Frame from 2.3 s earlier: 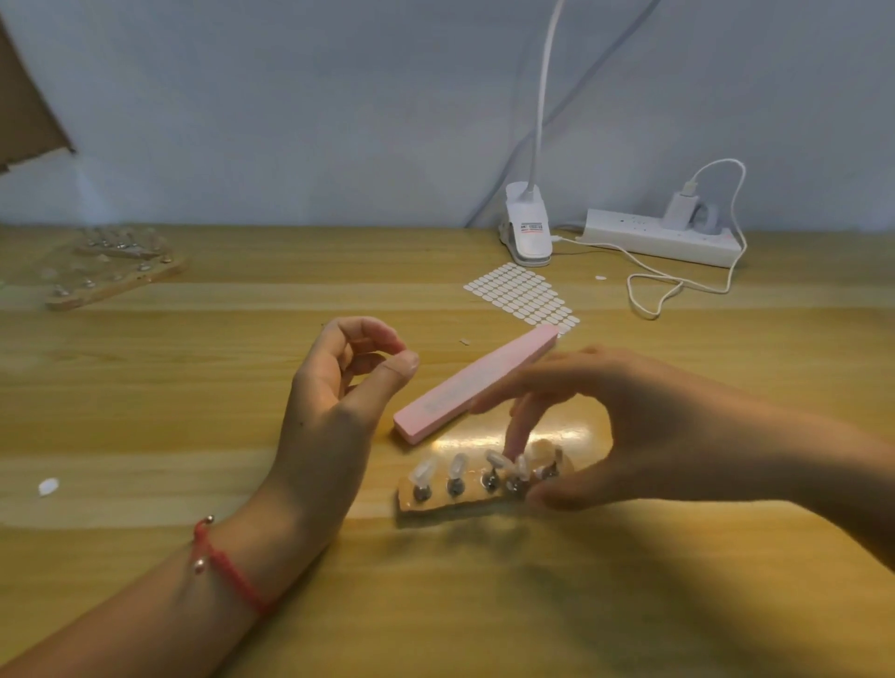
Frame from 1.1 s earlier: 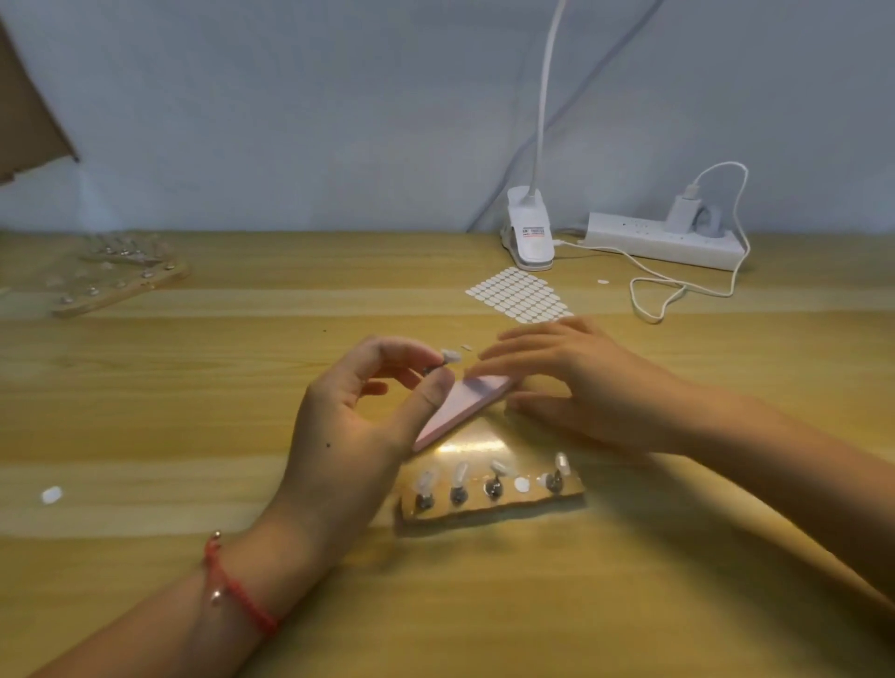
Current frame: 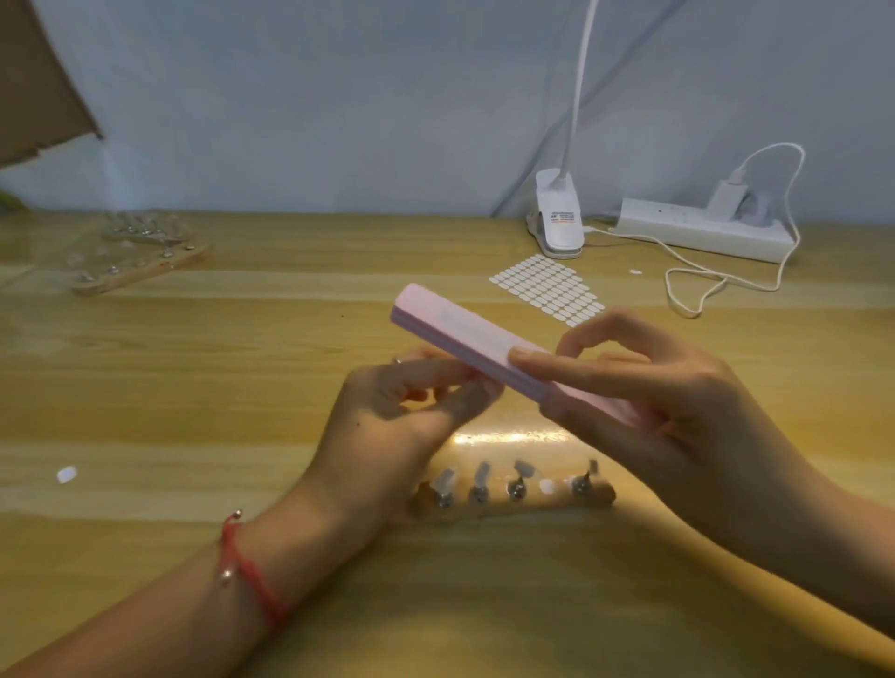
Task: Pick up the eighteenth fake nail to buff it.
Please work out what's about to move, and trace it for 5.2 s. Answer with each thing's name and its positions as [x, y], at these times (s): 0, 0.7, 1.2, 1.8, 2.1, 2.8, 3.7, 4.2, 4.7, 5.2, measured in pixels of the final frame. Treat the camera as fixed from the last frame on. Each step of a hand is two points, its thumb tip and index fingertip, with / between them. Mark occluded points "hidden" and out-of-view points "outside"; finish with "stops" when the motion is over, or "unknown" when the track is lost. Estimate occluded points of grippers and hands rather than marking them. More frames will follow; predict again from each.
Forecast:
pink nail buffer block: [520, 363] [625, 265] [504, 358] [522, 357] [514, 347] [508, 356] [561, 410] [572, 314] [534, 348] [549, 363]
fake nail on metal holder: [473, 347] [493, 360] [484, 363] [474, 367] [482, 367] hidden [535, 404] [461, 334] [479, 350] [483, 343]
left hand: [493, 376]/[506, 344] [489, 379]/[509, 359] [491, 376]/[493, 350] [472, 374]/[493, 360] [492, 377]/[503, 356] [539, 423]/[548, 409] [533, 407]/[518, 416] [466, 347]/[483, 337] [487, 366]/[521, 372] [492, 372]/[511, 348]
right hand: [550, 405]/[515, 344] [602, 343]/[613, 250] [544, 421]/[480, 348] [544, 416]/[493, 346] [544, 416]/[494, 346] [539, 414]/[487, 342] [565, 384]/[487, 329] [606, 358]/[558, 273] [551, 401]/[502, 318] [548, 405]/[503, 335]

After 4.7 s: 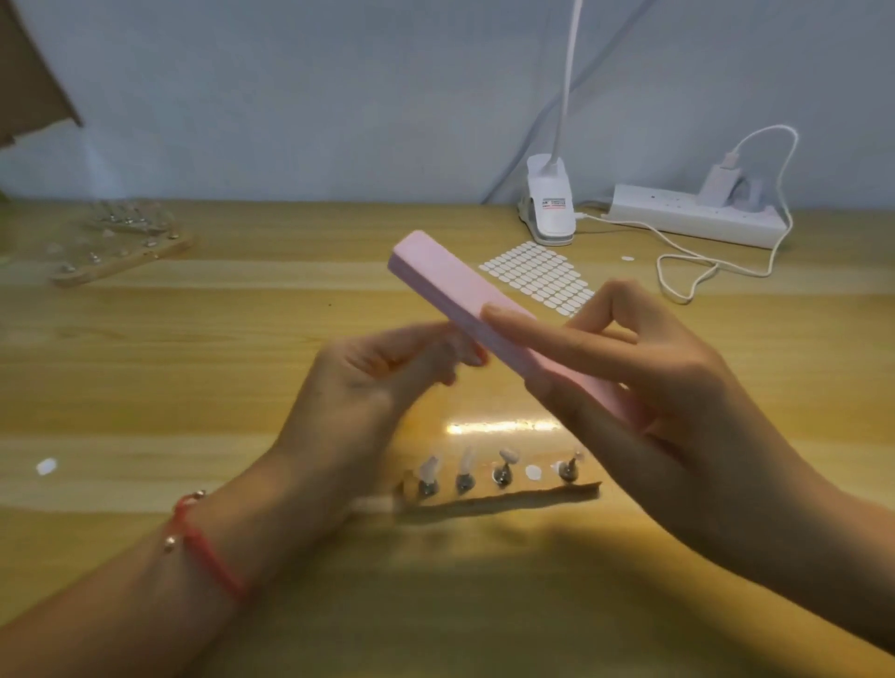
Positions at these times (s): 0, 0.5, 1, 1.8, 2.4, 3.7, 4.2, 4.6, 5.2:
pink nail buffer block: [516, 333] [532, 348] [547, 306] [528, 356] [519, 337] [545, 348] [523, 363] [548, 344] [511, 383]
fake nail on metal holder: [461, 335] [467, 329] [472, 323] [498, 350] [519, 371] hidden hidden [484, 359] hidden
left hand: [470, 352]/[505, 358] [476, 359]/[496, 334] [472, 348]/[485, 322] [483, 358]/[490, 341] [520, 382]/[527, 370] [489, 402]/[511, 418] [495, 398]/[540, 375] [484, 388]/[503, 360] [501, 386]/[531, 370]
right hand: [534, 387]/[485, 303] [532, 391]/[487, 320] [580, 352]/[533, 271] [542, 389]/[487, 329] [540, 376]/[490, 310] [570, 338]/[506, 334] [563, 341]/[498, 330] [586, 332]/[521, 317] [531, 377]/[479, 370]

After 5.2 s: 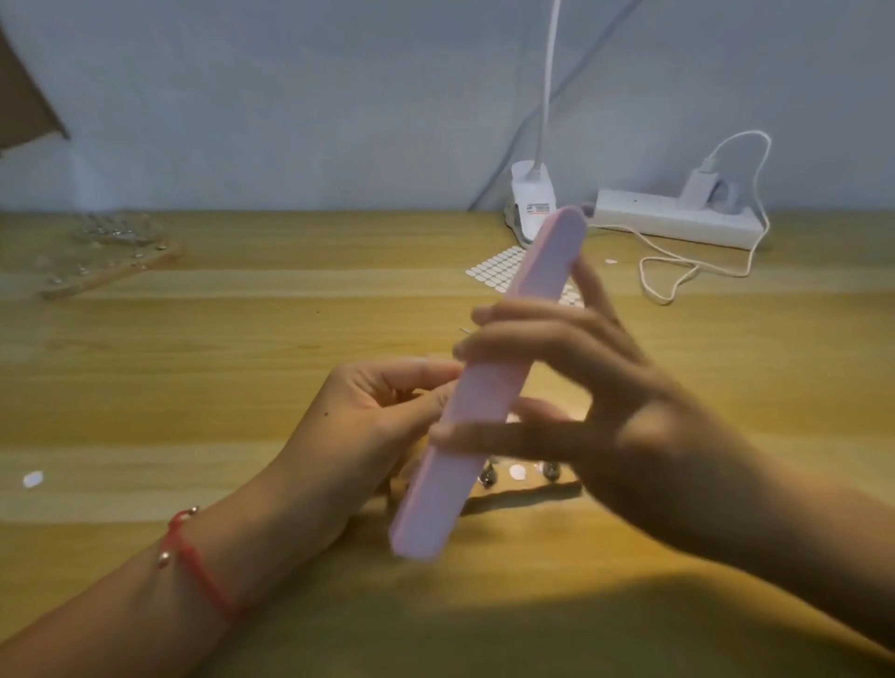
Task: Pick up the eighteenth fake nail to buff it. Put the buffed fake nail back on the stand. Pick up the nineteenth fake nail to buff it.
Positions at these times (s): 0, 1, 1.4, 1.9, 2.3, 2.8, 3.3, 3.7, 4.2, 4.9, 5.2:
pink nail buffer block: [489, 383] [547, 372] [547, 372] [547, 372] [547, 372] [547, 372] [547, 372] [547, 372] [541, 366] [530, 394] [539, 397]
fake nail on metal holder: hidden [484, 375] [496, 388] [535, 433] [522, 457] stops
small fake nail on metal holder: [551, 470] [551, 470] [551, 470] [551, 470] [551, 470] [552, 458] [529, 422] [502, 404] [427, 329] hidden hidden
left hand: [480, 386]/[512, 371] [472, 392]/[488, 367] [491, 404]/[435, 368] [444, 365]/[446, 341] [444, 370]/[445, 346] [445, 381]/[445, 349] [475, 399]/[452, 357] [509, 410]/[506, 393] [425, 344]/[437, 321] [458, 380]/[477, 348] [463, 392]/[482, 363]
right hand: [511, 377]/[460, 371] [510, 405]/[475, 309] [495, 428]/[477, 325] [538, 451]/[489, 367] [526, 483]/[475, 402] [528, 491]/[474, 446] [541, 454]/[498, 361] [503, 422]/[467, 367] [536, 372]/[493, 345] [536, 410]/[494, 362] [547, 412]/[510, 360]

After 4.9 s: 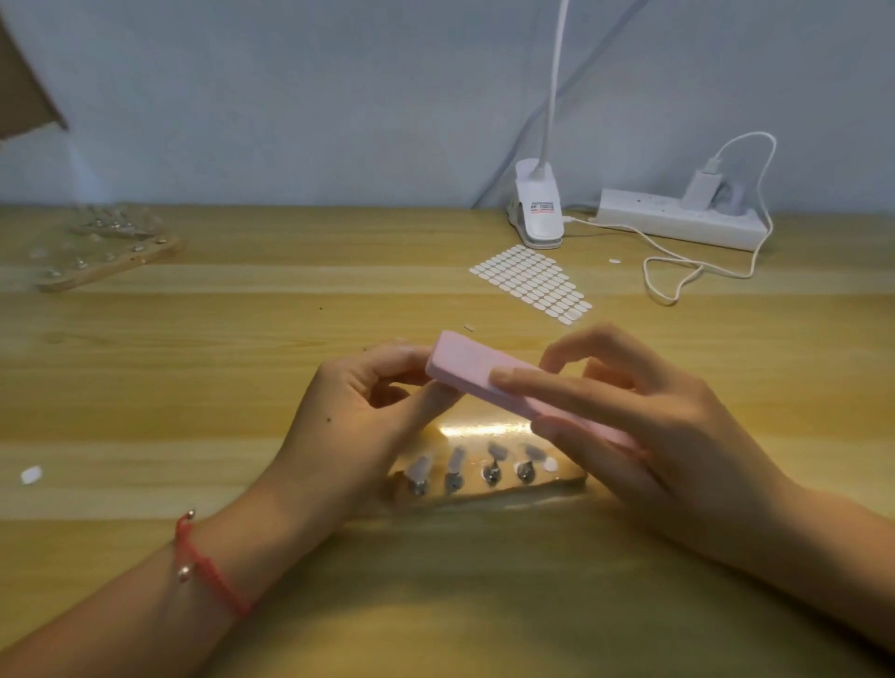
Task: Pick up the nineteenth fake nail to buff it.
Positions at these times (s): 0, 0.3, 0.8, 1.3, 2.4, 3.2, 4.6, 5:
pink nail buffer block: [538, 394] [548, 397] [556, 386] [555, 390] [539, 380] [533, 392] [543, 384] [538, 385]
left hand: [466, 379]/[485, 347] [472, 391]/[490, 362] [454, 366]/[475, 347] [457, 368]/[487, 349] [518, 402]/[523, 371] [508, 415]/[513, 373] [509, 385]/[499, 351] [487, 373]/[473, 345]
right hand: [545, 410]/[502, 361] [555, 412]/[518, 360] [562, 399]/[529, 344] [558, 402]/[524, 346] [550, 391]/[515, 334] [548, 407]/[508, 348] [548, 397]/[517, 332] [549, 400]/[511, 336]

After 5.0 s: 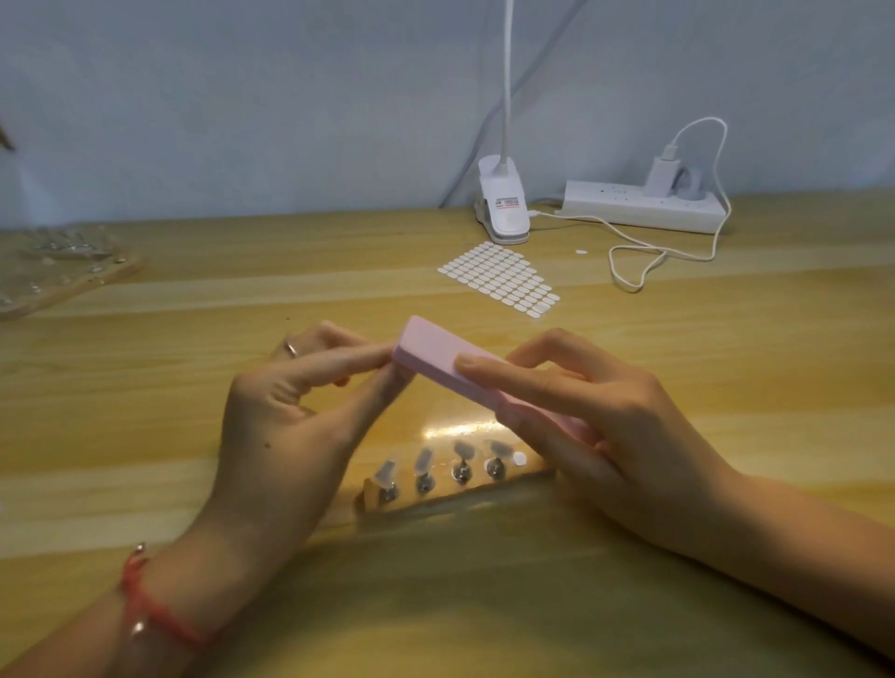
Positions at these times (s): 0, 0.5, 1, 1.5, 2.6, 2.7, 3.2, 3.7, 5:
left hand: [444, 374]/[431, 346] [456, 379]/[458, 369] [477, 415]/[488, 392] [450, 376]/[443, 363] [478, 397]/[472, 375] [460, 386]/[456, 379] [448, 374]/[447, 359] [471, 398]/[470, 383] [454, 398]/[451, 366]
right hand: [510, 396]/[469, 335] [514, 389]/[473, 332] [506, 407]/[462, 353] [508, 403]/[463, 348] [505, 406]/[461, 352] [504, 411]/[459, 360] stops

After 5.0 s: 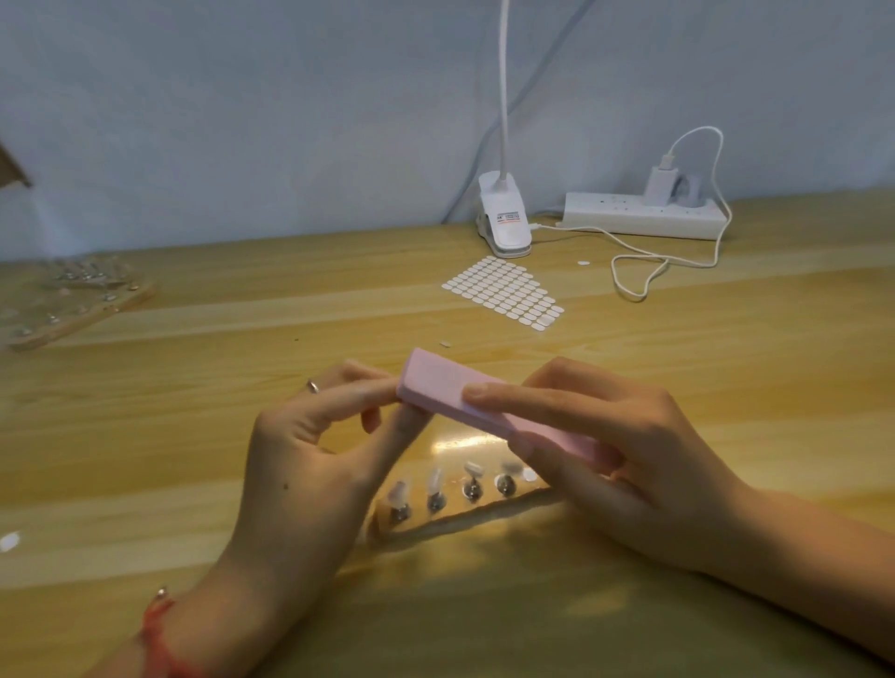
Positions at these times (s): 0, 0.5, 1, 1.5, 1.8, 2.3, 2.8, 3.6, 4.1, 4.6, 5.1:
pink nail buffer block: [509, 411] [508, 409] [514, 403] [520, 387] [520, 384] [518, 395] [514, 402] [506, 407] [508, 406] [516, 389] [533, 335]
small fake nail on metal holder: hidden hidden hidden [465, 406] [413, 362] [416, 374] [481, 420] hidden hidden hidden [420, 376]
left hand: [462, 417]/[458, 386] [443, 404]/[437, 374] [494, 441]/[485, 415] [473, 420]/[475, 393] [424, 378]/[421, 361] [438, 396]/[439, 375] [482, 438]/[485, 429] [451, 422]/[460, 390] [471, 419]/[461, 385] [475, 404]/[462, 374] [432, 395]/[435, 366]
right hand: [514, 426]/[472, 377] [516, 422]/[470, 373] [518, 415]/[472, 366] [526, 403]/[478, 352] [530, 398]/[486, 347] [530, 408]/[481, 361] [527, 413]/[476, 365] [519, 417]/[468, 375] [523, 415]/[471, 369] [528, 399]/[482, 352] [549, 360]/[521, 306]

